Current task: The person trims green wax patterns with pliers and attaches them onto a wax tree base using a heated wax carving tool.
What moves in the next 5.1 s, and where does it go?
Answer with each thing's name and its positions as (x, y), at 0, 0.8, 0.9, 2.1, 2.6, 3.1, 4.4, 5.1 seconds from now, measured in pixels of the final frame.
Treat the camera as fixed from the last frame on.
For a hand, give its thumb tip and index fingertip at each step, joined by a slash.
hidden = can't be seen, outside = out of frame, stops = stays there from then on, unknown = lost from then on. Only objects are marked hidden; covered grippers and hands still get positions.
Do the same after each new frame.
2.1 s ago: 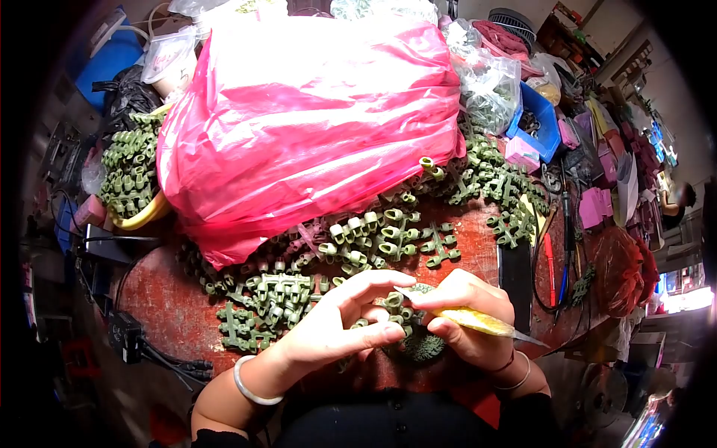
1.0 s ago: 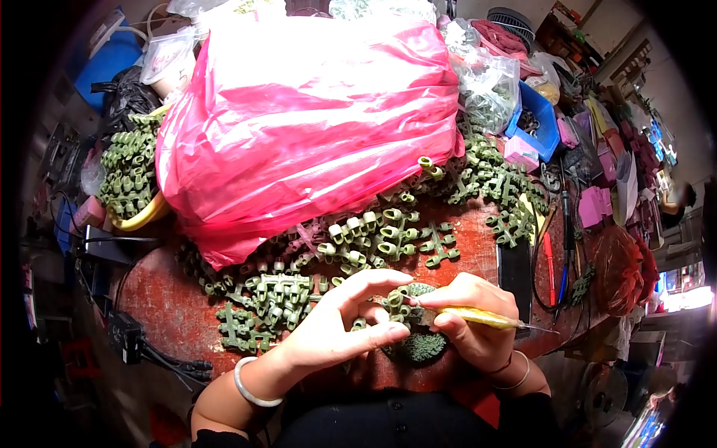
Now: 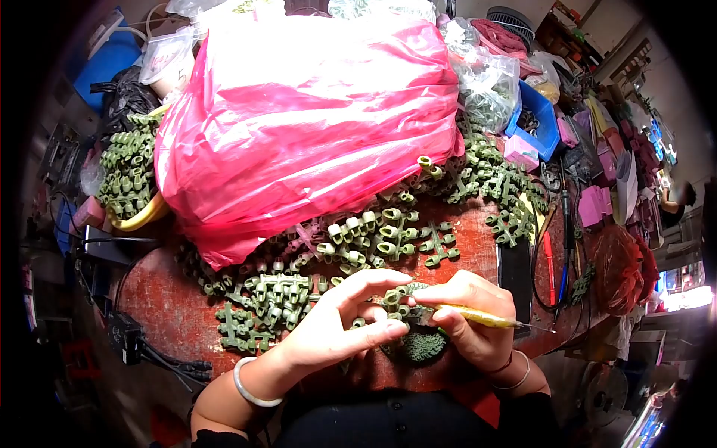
yellow-handled wax carving tool: (477, 316) (477, 317) (477, 316) (490, 314) (470, 341) (474, 298) (461, 307) (476, 329)
bunch of green wax patterns: (389, 310) (389, 311) (389, 311) (380, 315) (380, 310) (357, 319) (349, 337) (347, 318)
green wax pattern: (438, 243) (438, 243) (438, 243) (438, 243) (438, 243) (438, 243) (401, 306) (389, 303)
left hand: (400, 328)/(407, 278) (401, 323)/(405, 279) (399, 321)/(404, 279) (386, 303)/(404, 274) (394, 317)/(400, 268) (352, 269)/(399, 280) (382, 301)/(386, 304) (382, 304)/(376, 299)
right hand: (430, 316)/(422, 294) (426, 312)/(422, 292) (426, 312)/(422, 292) (445, 307)/(440, 285) (416, 326)/(420, 302) (440, 274)/(435, 253) (425, 305)/(426, 283) (420, 334)/(418, 321)

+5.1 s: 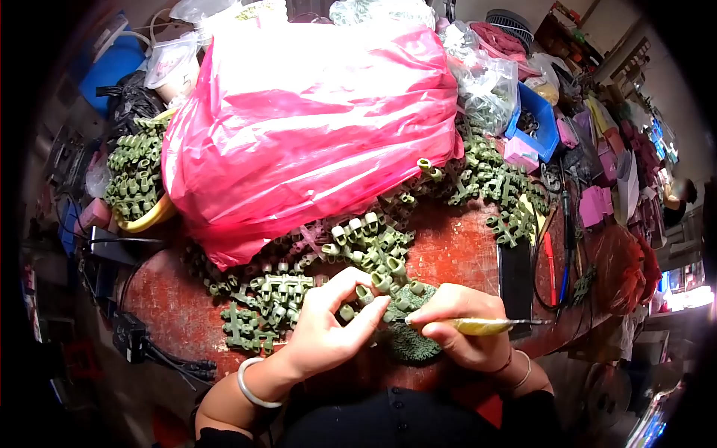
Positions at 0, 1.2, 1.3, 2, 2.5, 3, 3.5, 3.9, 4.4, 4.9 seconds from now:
yellow-handled wax carving tool: (475, 326) (438, 359) (442, 356) (431, 348) (455, 344) (456, 331) (461, 338) (470, 313) (466, 302) (467, 302)
bunch of green wax patterns: (350, 316) (349, 329) (347, 330) (338, 332) (339, 335) (349, 339) (351, 340) (353, 339) (356, 345) (356, 345)
green wax pattern: (390, 300) (367, 297) (366, 299) (363, 302) (371, 303) (380, 303) (381, 302) (378, 304) (383, 307) (384, 308)
left hand: (384, 303)/(378, 297) (368, 282)/(371, 285) (367, 281)/(369, 287) (359, 278)/(368, 284) (369, 286)/(370, 301) (378, 291)/(375, 302) (378, 291)/(376, 301) (381, 291)/(373, 299) (387, 298)/(378, 304) (386, 298)/(381, 303)
right hand: (420, 331)/(418, 318) (397, 353)/(398, 333) (403, 352)/(405, 332) (392, 349)/(387, 336) (406, 343)/(406, 327) (402, 349)/(397, 331) (409, 348)/(404, 332) (423, 330)/(418, 320) stops

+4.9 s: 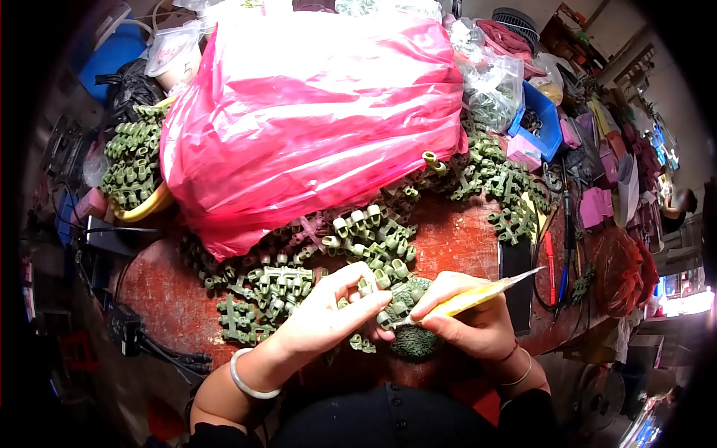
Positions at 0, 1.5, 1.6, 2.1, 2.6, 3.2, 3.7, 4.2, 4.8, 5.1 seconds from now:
yellow-handled wax carving tool: (470, 298) (488, 280) (491, 275) (452, 269) (429, 276) (457, 278) (457, 293) (469, 287) (476, 318) (471, 305)
bunch of green wax patterns: (356, 340) (359, 333) (360, 333) (357, 352) (340, 350) (340, 349) (353, 348) (353, 352) (356, 351) (354, 346)
green wax pattern: (387, 302) (407, 302) (409, 304) (401, 306) (358, 329) (353, 329) (361, 332) (360, 324) (358, 320) (359, 332)
green wax pattern: (388, 253) (388, 253) (388, 253) (388, 253) (389, 251) (412, 250) (412, 309) (407, 321) (403, 315) (398, 307)
left hand: (387, 292)/(382, 298) (397, 314)/(389, 311) (399, 319)/(391, 314) (393, 304)/(406, 283) (371, 282)/(370, 298) (368, 280)/(374, 293) (391, 308)/(388, 319) (391, 328)/(391, 325) (392, 319)/(400, 309) (386, 308)/(398, 302)
right hand: (425, 325)/(418, 312) (443, 287)/(439, 275) (446, 281)/(445, 268) (430, 262)/(434, 234) (407, 279)/(411, 247) (428, 267)/(441, 245) (423, 298)/(415, 278) (435, 281)/(431, 251) (427, 323)/(423, 299) (430, 294)/(423, 274)

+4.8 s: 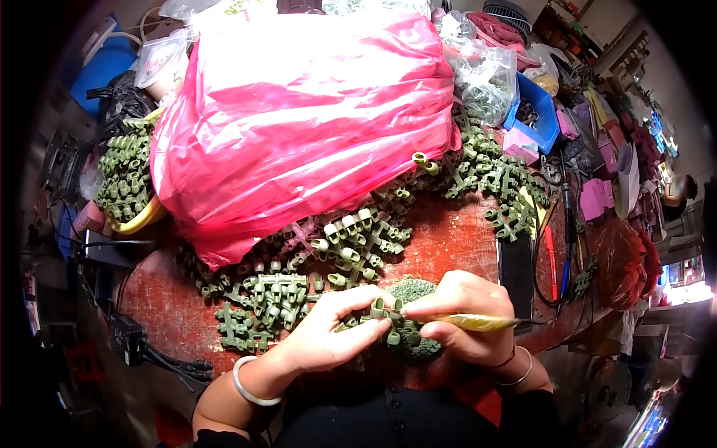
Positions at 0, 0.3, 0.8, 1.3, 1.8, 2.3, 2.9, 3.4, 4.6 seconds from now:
yellow-handled wax carving tool: (470, 323) (465, 309) (436, 311) (443, 311) (487, 310) (472, 317) (453, 333) (454, 326) (465, 321)
bunch of green wax patterns: (351, 356) (349, 352) (339, 353) stops
green wax pattern: (397, 319) (391, 312) (386, 308) (385, 305) (381, 295) (386, 293) (378, 288) stops
left hand: (386, 324)/(394, 313) (379, 313)/(393, 306) (368, 302)/(385, 301) (366, 301)/(386, 293) (365, 297)/(385, 283) (367, 297)/(387, 283) (364, 296)/(383, 278) stops
right hand: (421, 328)/(415, 305) (424, 298)/(415, 278) (413, 312)/(399, 286) (414, 305)/(406, 277) (449, 309)/(429, 281) (423, 307)/(418, 286) (407, 319)/(403, 296) (413, 315)/(412, 288) (418, 311)/(415, 290)

